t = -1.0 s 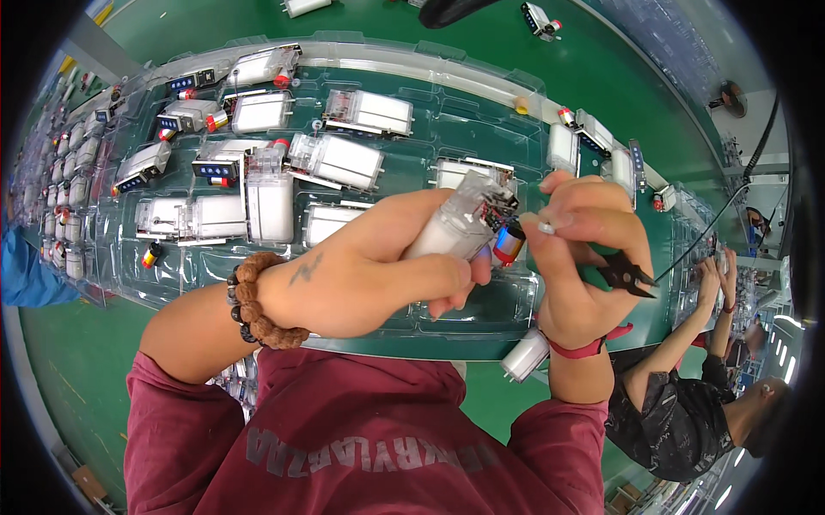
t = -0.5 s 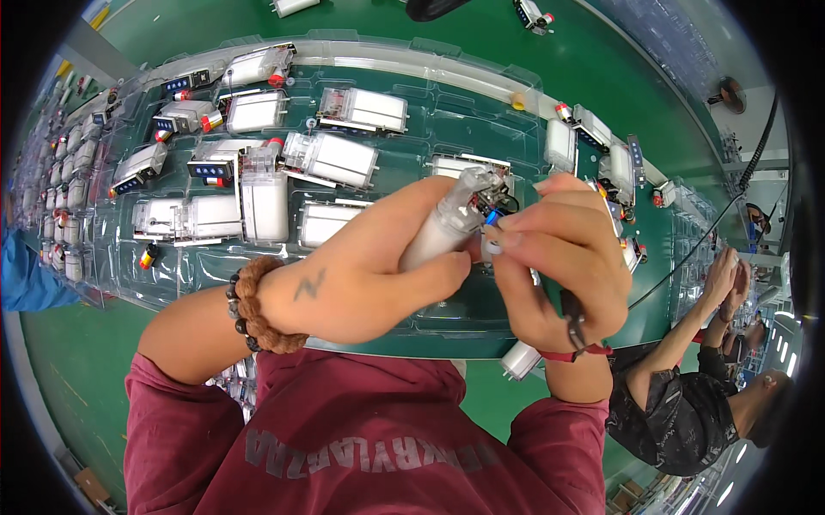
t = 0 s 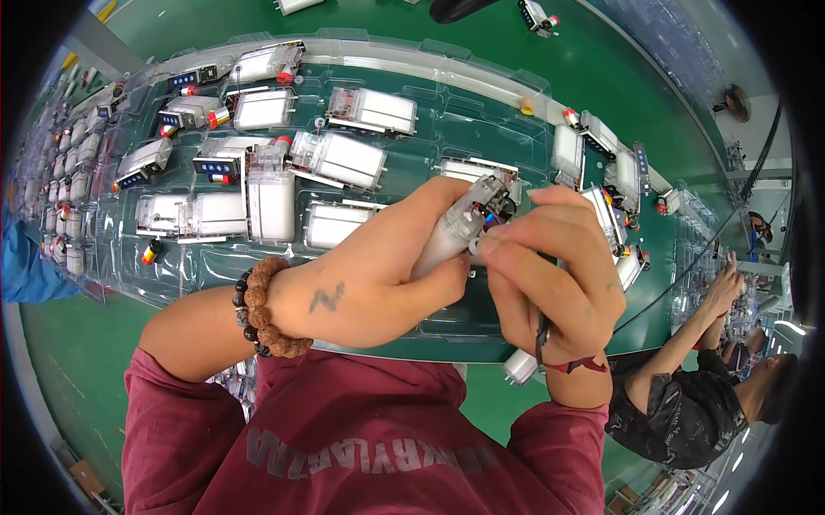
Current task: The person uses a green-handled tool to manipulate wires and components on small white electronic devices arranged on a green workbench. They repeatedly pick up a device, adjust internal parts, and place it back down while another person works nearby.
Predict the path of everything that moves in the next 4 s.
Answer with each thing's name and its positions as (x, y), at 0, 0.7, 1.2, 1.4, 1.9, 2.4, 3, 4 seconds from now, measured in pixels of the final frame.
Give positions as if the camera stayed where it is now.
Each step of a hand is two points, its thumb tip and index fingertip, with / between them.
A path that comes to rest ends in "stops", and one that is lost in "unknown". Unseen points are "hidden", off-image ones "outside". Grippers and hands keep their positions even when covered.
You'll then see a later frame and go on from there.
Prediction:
white electronic device with clear housing: (462, 224) (464, 218) (462, 209) stops
green-handled wire cutters: (543, 332) (542, 316) (533, 313) (524, 313) (522, 291) (535, 302) (503, 316) (505, 313)
left hand: (453, 272)/(479, 202) (450, 264)/(476, 187) (443, 250)/(466, 163) (442, 248)/(463, 160) (441, 248)/(451, 174) (443, 246)/(456, 167) (448, 248)/(452, 172) (445, 247)/(452, 172)
right hand: (494, 257)/(496, 248) (486, 261)/(479, 236) (486, 259)/(478, 223) (486, 259)/(471, 224) (472, 249)/(464, 221) (488, 244)/(484, 217) (477, 276)/(472, 228) (479, 274)/(474, 226)

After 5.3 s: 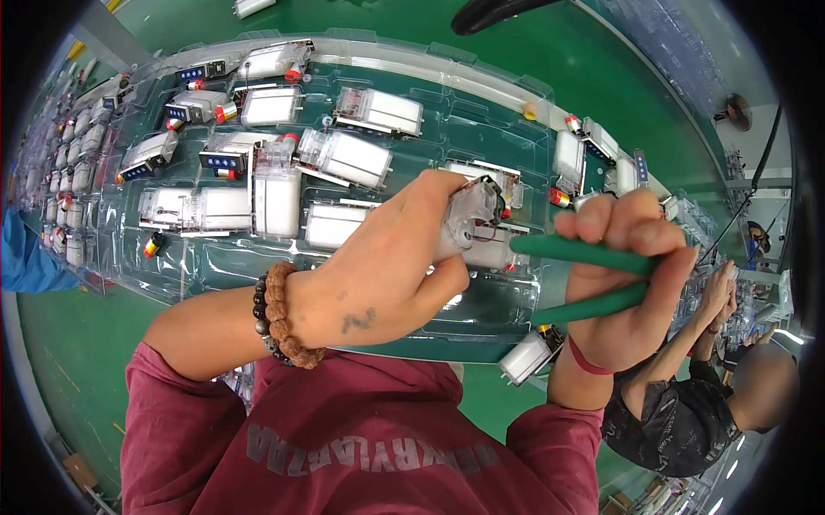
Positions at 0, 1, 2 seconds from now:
green-handled wire cutters: (612, 278) (562, 287) (560, 288)
left hand: (445, 251)/(464, 180) (440, 264)/(462, 186) (443, 268)/(459, 200)
right hand: (690, 263)/(630, 248) (661, 294)/(567, 292) (652, 284)/(573, 299)

